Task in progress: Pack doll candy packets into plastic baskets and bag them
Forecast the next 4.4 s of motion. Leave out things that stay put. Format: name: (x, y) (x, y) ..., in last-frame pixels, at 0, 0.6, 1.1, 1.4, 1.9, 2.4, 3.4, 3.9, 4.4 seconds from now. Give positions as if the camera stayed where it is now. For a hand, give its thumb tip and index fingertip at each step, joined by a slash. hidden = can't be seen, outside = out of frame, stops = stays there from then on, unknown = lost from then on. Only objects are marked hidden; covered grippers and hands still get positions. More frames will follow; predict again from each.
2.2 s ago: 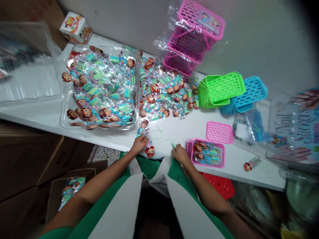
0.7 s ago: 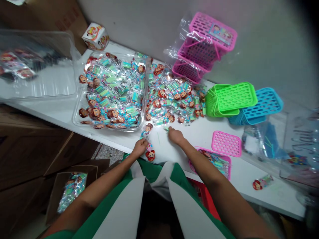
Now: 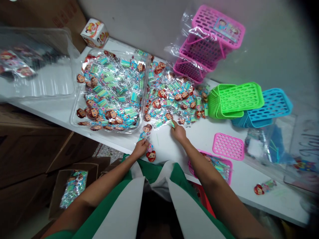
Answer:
bunch of green candy sticks: (172, 124) (160, 135) (157, 137) (169, 154) (178, 176) (201, 163) (193, 158) (199, 165) hidden
red-haired doll candy packet: (151, 152) (150, 151) (150, 152) (157, 145) (180, 148) (169, 143) (170, 140) (172, 140) (179, 139)
left hand: (148, 142)/(147, 146) (148, 142)/(146, 145) (147, 142)/(145, 145) (156, 136)/(155, 140) (193, 159)/(190, 160) (180, 149)/(175, 148) (185, 160)/(184, 160) (187, 161)/(186, 161) (183, 163)/(188, 156)
right hand: (173, 129)/(173, 122) (164, 138)/(165, 135) (160, 141)/(161, 139) (164, 145)/(162, 148) (171, 173)/(169, 171) (192, 165)/(187, 162) (196, 168)/(187, 151) (202, 178)/(198, 173) (197, 166)/(188, 142)

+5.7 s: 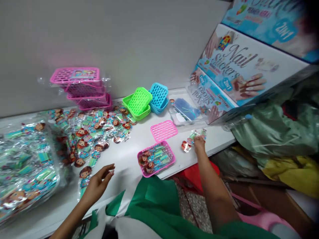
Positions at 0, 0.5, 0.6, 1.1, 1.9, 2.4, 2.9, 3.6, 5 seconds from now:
stack of brown-haired doll candy packets: (84, 182) (84, 181) (85, 180) (91, 181) (82, 185) (90, 181) (82, 187) (82, 182) (82, 180)
left hand: (115, 172)/(114, 166) (86, 185)/(78, 187) (88, 184)/(79, 185) (90, 177)/(88, 180) (79, 184)/(80, 181) (86, 179)/(90, 177) (77, 186)/(81, 184) (79, 182)/(84, 179) (77, 181)/(84, 173)

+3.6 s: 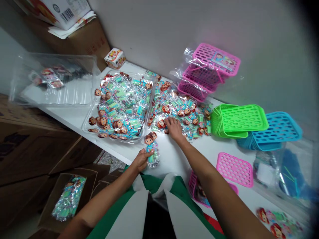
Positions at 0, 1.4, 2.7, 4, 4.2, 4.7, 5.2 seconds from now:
stack of brown-haired doll candy packets: (152, 149) (156, 151) (151, 154) (157, 159) (159, 160) (153, 157) (156, 159)
left hand: (155, 152)/(155, 149) (158, 153)/(161, 148) (155, 156)/(155, 146) (159, 163)/(162, 158) (162, 164)/(164, 157) (156, 160)/(158, 154) (157, 159)/(159, 154)
right hand: (170, 125)/(166, 120) (171, 159)/(168, 156) (158, 130)/(157, 131) (174, 141)/(174, 139) (173, 157)/(174, 155) (171, 135)/(172, 130) (181, 144)/(179, 143)

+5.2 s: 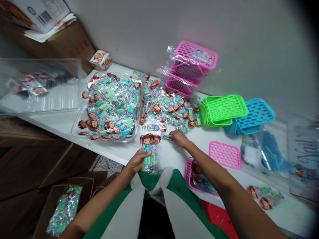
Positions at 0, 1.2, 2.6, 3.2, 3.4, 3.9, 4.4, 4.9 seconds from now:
stack of brown-haired doll candy packets: (150, 152) (180, 181) (215, 180) (216, 181) (215, 181) (216, 180) (211, 171) (208, 170)
pink plastic basket: (205, 179) (205, 179) (212, 179) (214, 180) (212, 179) (212, 179) (206, 171) (204, 170)
left hand: (152, 153)/(153, 149) (185, 184)/(183, 170) (215, 174)/(214, 162) (219, 195)/(220, 178) (216, 192)/(218, 175) (213, 188)/(218, 174) (207, 179)/(219, 171) (208, 185)/(215, 172)
right hand: (175, 137)/(173, 137) (171, 192)/(173, 177) (223, 187)/(219, 175) (215, 187)/(217, 172) (213, 193)/(216, 172) (216, 189)/(215, 172) (205, 176)/(211, 164) (211, 177)/(209, 165)

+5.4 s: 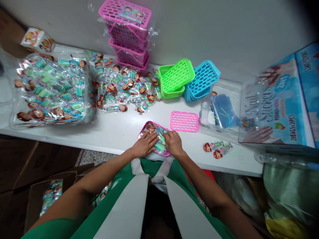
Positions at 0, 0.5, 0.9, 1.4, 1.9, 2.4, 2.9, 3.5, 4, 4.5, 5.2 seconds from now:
left hand: (156, 149)/(160, 138) (156, 148)/(161, 136) (156, 148)/(161, 134) (157, 147)/(161, 134) (155, 148)/(159, 135) (152, 143)/(158, 136) (146, 141)/(143, 144) (141, 132)/(137, 134) (138, 131)/(138, 132) (137, 133)/(136, 132) (152, 144)/(151, 132)
right hand: (166, 137)/(163, 134) (165, 140)/(159, 131) (159, 140)/(159, 130) (157, 145)/(159, 130) (157, 148)/(160, 132) (156, 146)/(160, 132) (155, 146)/(161, 132) (156, 142)/(163, 129) stops

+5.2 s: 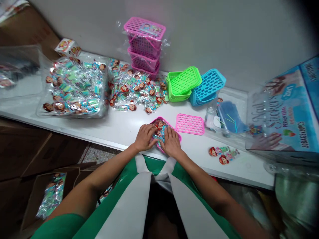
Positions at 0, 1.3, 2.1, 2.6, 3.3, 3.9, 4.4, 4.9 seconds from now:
pink perforated basket lid: (190, 124) (190, 124) (190, 124) (190, 124) (190, 124) (190, 123) (191, 115) (179, 125)
left hand: (158, 139)/(158, 128) (156, 136)/(154, 118) (164, 140)/(169, 128) (165, 140)/(170, 128) (160, 143)/(170, 129) (152, 130)/(144, 117) (153, 126)/(150, 128) (151, 126)/(146, 123)
right hand: (160, 140)/(165, 128) (161, 146)/(168, 129) (168, 142)/(173, 130) (164, 146)/(171, 131) (163, 146)/(172, 130) (189, 132)/(190, 124) (200, 120)/(198, 113) (185, 118)/(183, 118)

